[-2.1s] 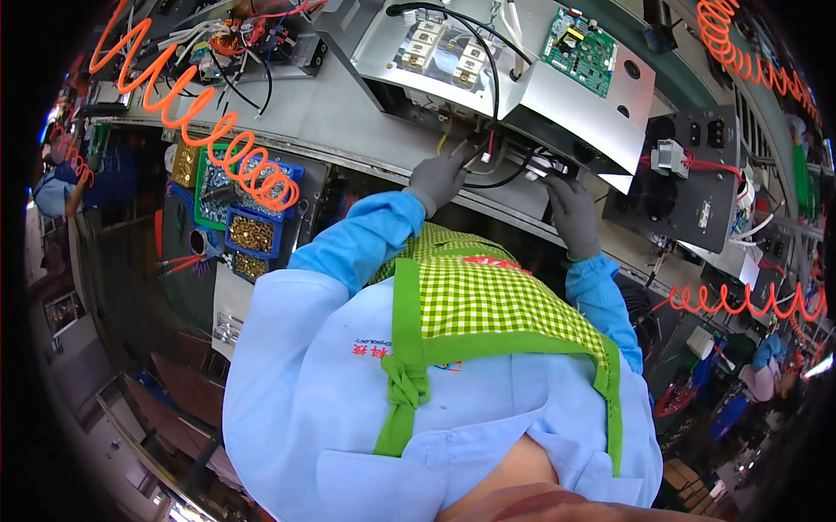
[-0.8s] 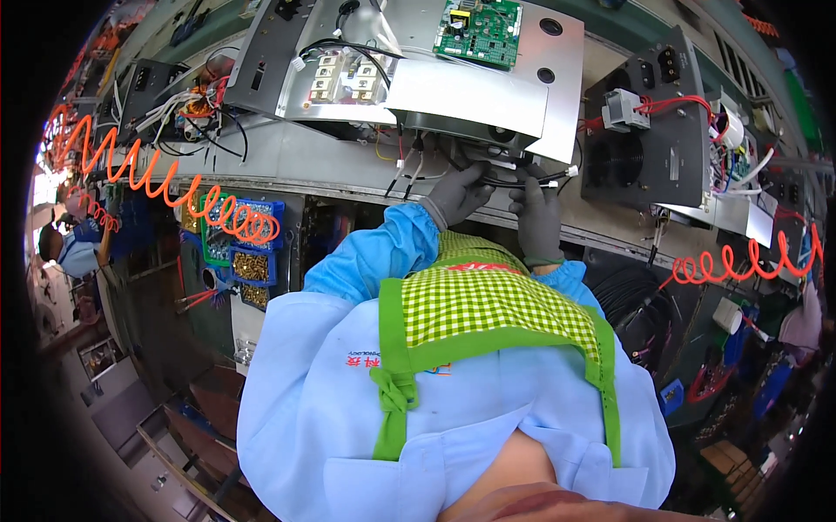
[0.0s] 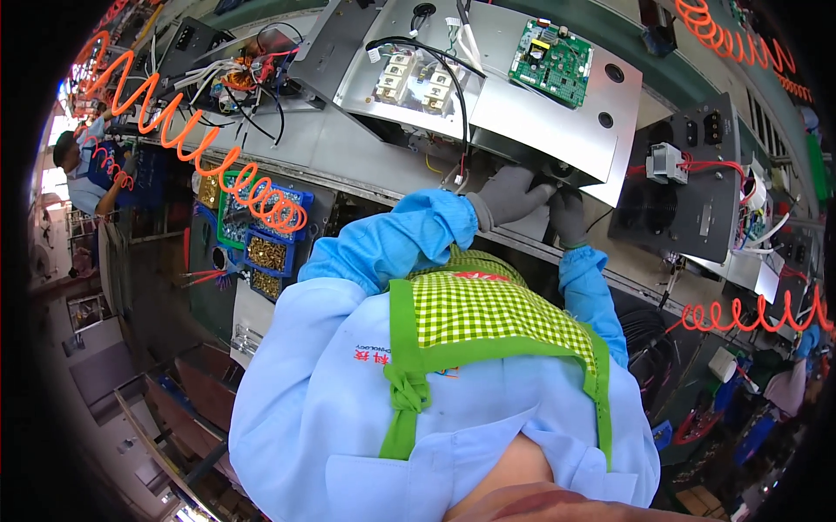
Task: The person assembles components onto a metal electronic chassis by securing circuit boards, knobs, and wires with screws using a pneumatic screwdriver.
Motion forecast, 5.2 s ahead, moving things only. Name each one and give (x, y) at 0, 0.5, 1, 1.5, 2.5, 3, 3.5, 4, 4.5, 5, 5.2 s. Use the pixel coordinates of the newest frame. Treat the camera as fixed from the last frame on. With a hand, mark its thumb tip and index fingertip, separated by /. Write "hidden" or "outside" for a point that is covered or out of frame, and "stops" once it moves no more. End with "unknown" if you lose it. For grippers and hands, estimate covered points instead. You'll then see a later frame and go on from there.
black cable with white connector: (597, 219) (596, 220) (598, 222) (599, 216) (602, 217) (611, 190) hidden hidden hidden hidden hidden
blue and black wire bundle: hidden hidden hidden hidden hidden hidden (646, 227) (659, 244) (671, 259) (633, 185) (582, 127)
left hand: (551, 189)/(544, 177) (574, 194)/(568, 195) (554, 189)/(545, 175) (564, 194)/(550, 192) (553, 195)/(550, 193) (532, 189)/(525, 184) (577, 178)/(598, 145) (592, 191)/(591, 172) (594, 188)/(593, 170) (599, 194)/(600, 171) (618, 133)/(623, 109)
right hand: (552, 188)/(549, 183) (555, 194)/(548, 193) (557, 183)/(550, 177) (554, 180)/(553, 175) (555, 185)/(552, 180) (604, 194)/(623, 189) (680, 235)/(674, 213) (591, 197)/(609, 182) (669, 233)/(665, 207) (630, 188)/(625, 182) (591, 151)/(582, 143)

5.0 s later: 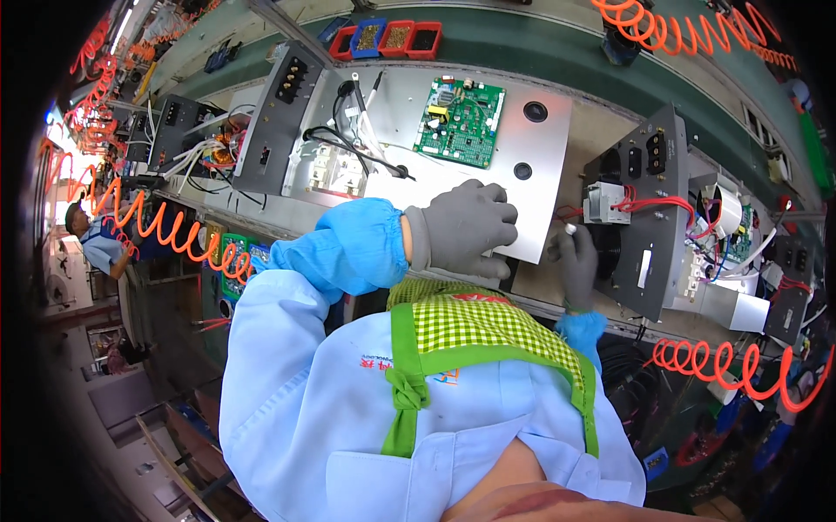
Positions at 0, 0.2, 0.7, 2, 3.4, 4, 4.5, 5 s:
blue and black wire bundle: (570, 231) (521, 173) hidden hidden (507, 175) (473, 153) (502, 160) (502, 160)
left hand: (498, 262)/(502, 236) (520, 192)/(529, 162) (519, 183)/(521, 162) (535, 168)/(535, 161) (511, 172)/(513, 164) (416, 117)/(418, 105) (524, 142)/(532, 106) (532, 146)/(538, 102)
right hand: (565, 236)/(562, 229) (532, 197)/(524, 189) (534, 161)/(514, 151) (428, 178)/(412, 164) (519, 181)/(512, 165) (536, 111)/(540, 101) (529, 99)/(532, 91) (586, 106)/(586, 99)

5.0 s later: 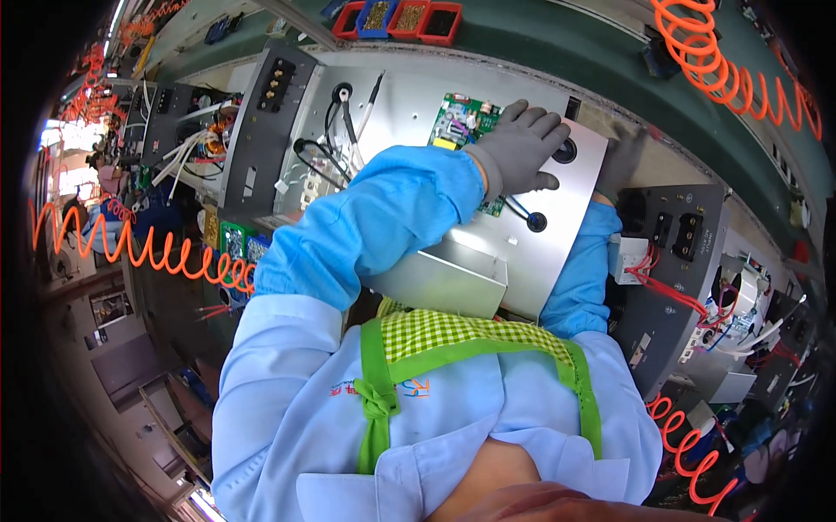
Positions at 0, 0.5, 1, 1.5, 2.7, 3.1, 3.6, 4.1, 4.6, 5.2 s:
red wire bundle: hidden (655, 129) (610, 138) (566, 149) (564, 148) (563, 149) (565, 145) (572, 148) (576, 147) hidden
left hand: (551, 181)/(565, 130) (547, 179)/(560, 131) (560, 165)/(560, 132) (555, 159)/(557, 134) (559, 160)/(555, 133) (557, 162)/(555, 131) (557, 160)/(556, 127) (559, 160)/(561, 127) (564, 153)/(568, 119) (525, 300)/(540, 269)
right hand: (619, 132)/(619, 121) (643, 129)/(663, 116) (597, 146)/(586, 133) (593, 174)/(575, 159) (588, 175)/(565, 156) (585, 170)/(566, 158) (588, 166)/(567, 158) (596, 175)/(576, 164) (572, 262)/(578, 231) (561, 136)/(570, 117)

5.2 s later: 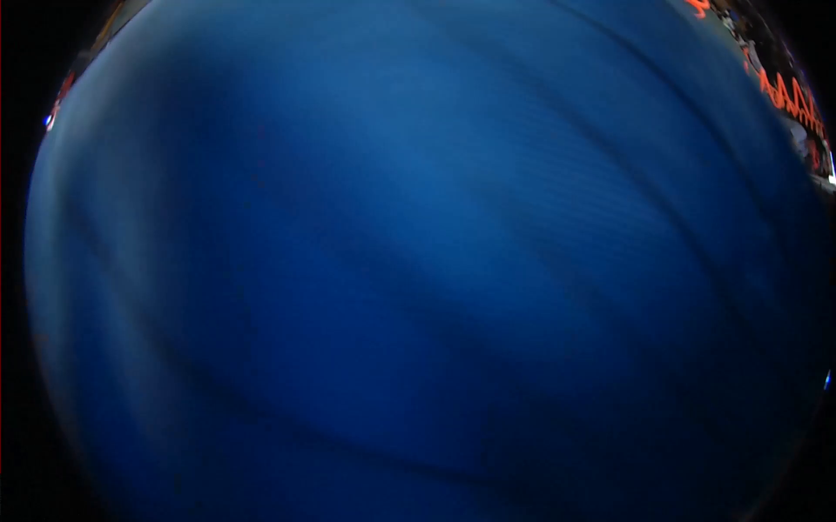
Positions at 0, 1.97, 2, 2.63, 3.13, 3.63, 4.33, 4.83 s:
handful of brass screws: hidden hidden hidden hidden (230, 296) hidden hidden (388, 271)
left hand: (574, 203)/(583, 176) (265, 270)/(260, 268) (255, 281)/(251, 282) (240, 289)/(225, 284) (234, 295)/(230, 291) (223, 294)/(223, 286) (262, 254)/(272, 242) (386, 261)/(399, 262)
right hand: (559, 88)/(566, 74) (611, 176)/(615, 157) (606, 172)/(616, 150) (335, 146)/(349, 102) (339, 168)/(344, 128) (309, 236)/(306, 203) (566, 352)/(583, 364) (569, 359)/(588, 363)

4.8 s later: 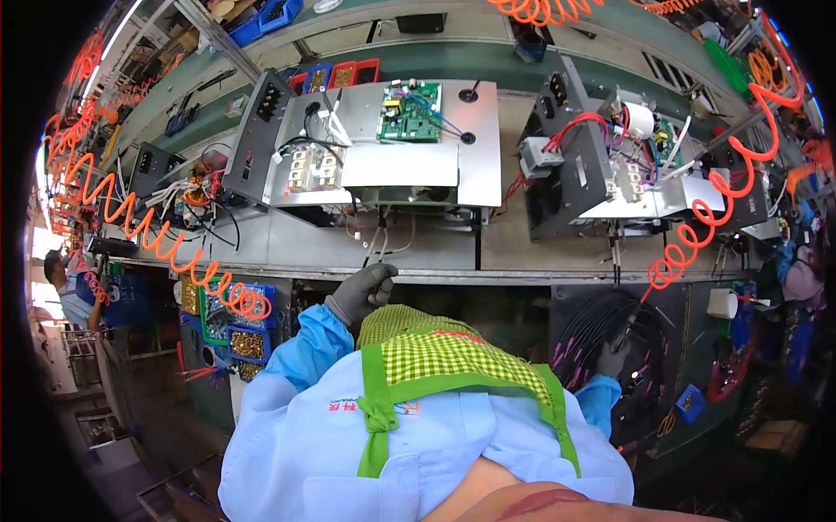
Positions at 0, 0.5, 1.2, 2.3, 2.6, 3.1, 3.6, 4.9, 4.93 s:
pneumatic screwdriver: (622, 334) (531, 314) (385, 317) (298, 86) (288, 82) (278, 72) (285, 121) (380, 65) (384, 64)
handful of brass screws: (381, 283) (423, 277) (346, 243) (327, 209) (319, 209) (312, 200) hidden (345, 193) (347, 195)
left hand: (377, 272)/(391, 276) (424, 264)/(438, 256) (328, 213)/(344, 219) (323, 194)/(341, 182) (315, 189)/(340, 188) (307, 174)/(328, 180) (308, 148)/(323, 147) (346, 179)/(364, 171) (352, 187)/(366, 171)
right hand: (610, 346)/(632, 343) (522, 355)/(521, 307) (352, 324)/(334, 278) (275, 116)/(280, 90) (270, 108)/(275, 90) (262, 108)/(270, 93) (277, 138)/(293, 88) (356, 78)/(369, 46) (358, 80)/(370, 50)

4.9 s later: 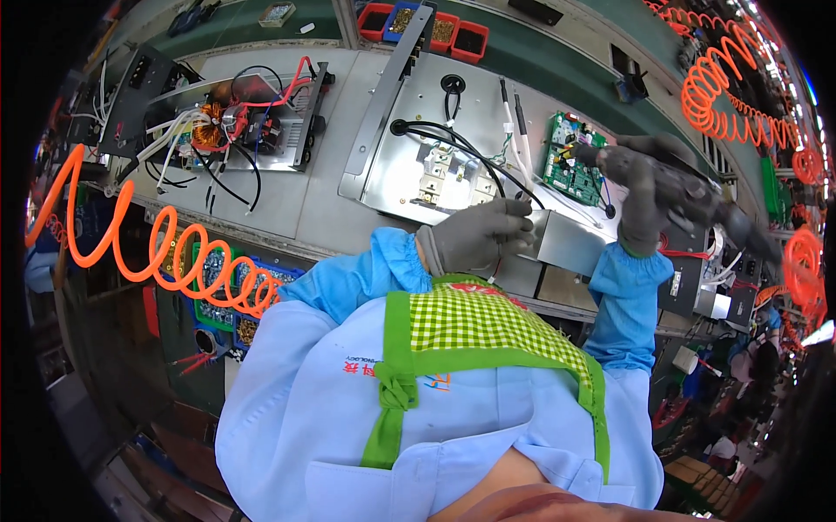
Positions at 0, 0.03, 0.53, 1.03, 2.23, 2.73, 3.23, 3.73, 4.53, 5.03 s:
pneumatic screwdriver: (673, 189) (668, 182) (632, 170) (623, 132) (705, 239) (688, 229) (687, 187) (683, 183) (610, 330) (605, 321)
handful of brass screws: (503, 236) (503, 238) (497, 229) (495, 220) (494, 227) (469, 246) (461, 242) (458, 254) (475, 263) (468, 266)
left hand: (516, 225)/(532, 218) (516, 235)/(534, 220) (505, 212)/(524, 215) (508, 190)/(520, 200) (514, 224)/(527, 208) (488, 222)/(499, 229) (473, 214)/(487, 224) (471, 232)/(482, 237) (473, 224)/(487, 240) (465, 230)/(480, 239)
right hand: (631, 162)/(661, 139) (623, 156)/(651, 134) (577, 148)/(594, 129) (568, 125)/(590, 111) (684, 212)/(706, 205) (663, 201)/(682, 196) (661, 169)/(669, 172) (655, 167)/(663, 165) (578, 332)/(615, 280) (565, 311)/(594, 264)

